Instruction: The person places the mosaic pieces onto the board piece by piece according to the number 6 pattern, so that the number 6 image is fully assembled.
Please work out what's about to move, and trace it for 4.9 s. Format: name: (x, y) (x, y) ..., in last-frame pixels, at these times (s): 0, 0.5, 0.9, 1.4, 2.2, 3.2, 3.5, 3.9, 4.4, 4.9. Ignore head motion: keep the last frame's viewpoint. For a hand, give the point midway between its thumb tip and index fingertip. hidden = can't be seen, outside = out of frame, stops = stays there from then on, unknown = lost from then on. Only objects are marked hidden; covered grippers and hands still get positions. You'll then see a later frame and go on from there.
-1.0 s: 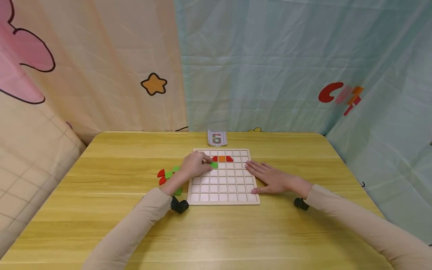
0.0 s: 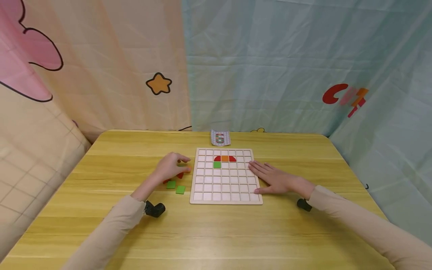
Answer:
orange square tile: (188, 169) (188, 169) (187, 169) (188, 168) (201, 166) (216, 171) stops
left hand: (189, 165) (186, 169) (186, 171) (186, 171) (199, 168) (215, 172) stops

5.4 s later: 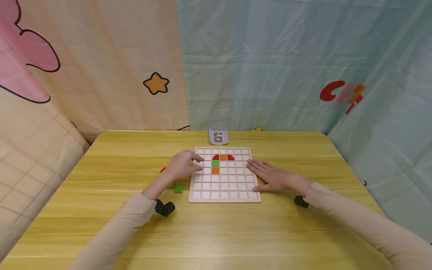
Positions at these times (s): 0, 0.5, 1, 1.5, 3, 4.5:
green square tile: (179, 167) (179, 167) (179, 167) (181, 166) (181, 165) (208, 165)
left hand: (202, 166) (183, 166) (179, 167) (181, 165) (178, 167) (207, 166)

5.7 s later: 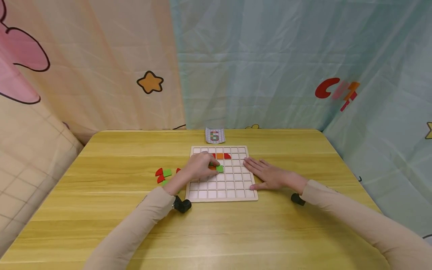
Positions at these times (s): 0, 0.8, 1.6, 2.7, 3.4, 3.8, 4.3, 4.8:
left hand: (218, 170) (219, 170) (219, 170) (186, 164) (178, 173) (176, 170) (181, 170) (181, 171)

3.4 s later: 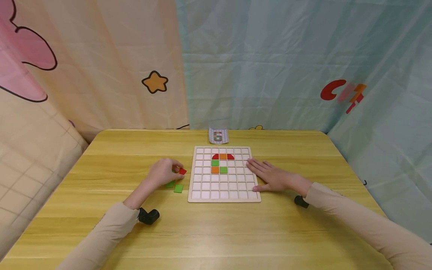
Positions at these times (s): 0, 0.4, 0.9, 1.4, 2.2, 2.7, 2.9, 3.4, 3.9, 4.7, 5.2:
red quarter-circle tile: (182, 171) (183, 170) (185, 169) (186, 168) (198, 164) (211, 164) (215, 165) (226, 167) (232, 169) stops
left hand: (181, 173) (179, 170) (184, 170) (184, 170) (197, 166) (209, 166) (214, 167) (225, 168) (231, 169) stops

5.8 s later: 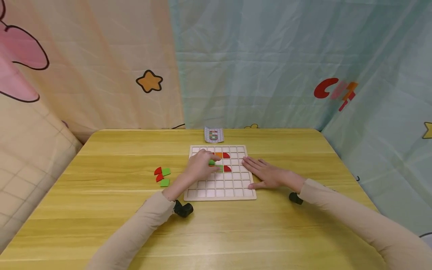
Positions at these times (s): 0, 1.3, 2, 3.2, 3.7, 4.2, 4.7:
green square tile: (175, 188) (175, 188) (174, 187) (181, 181) (198, 176) (215, 173) (224, 175)
left hand: (219, 166) (173, 179) (172, 189) (179, 184) (195, 179) (214, 175) (223, 176)

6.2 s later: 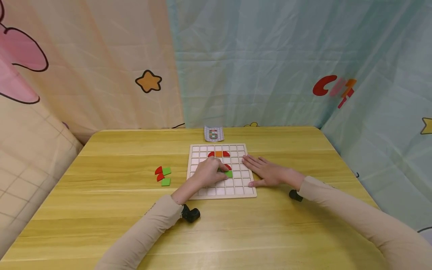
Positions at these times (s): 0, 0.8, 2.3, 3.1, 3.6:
left hand: (227, 175) (223, 173) (171, 169) (158, 169) (155, 172)

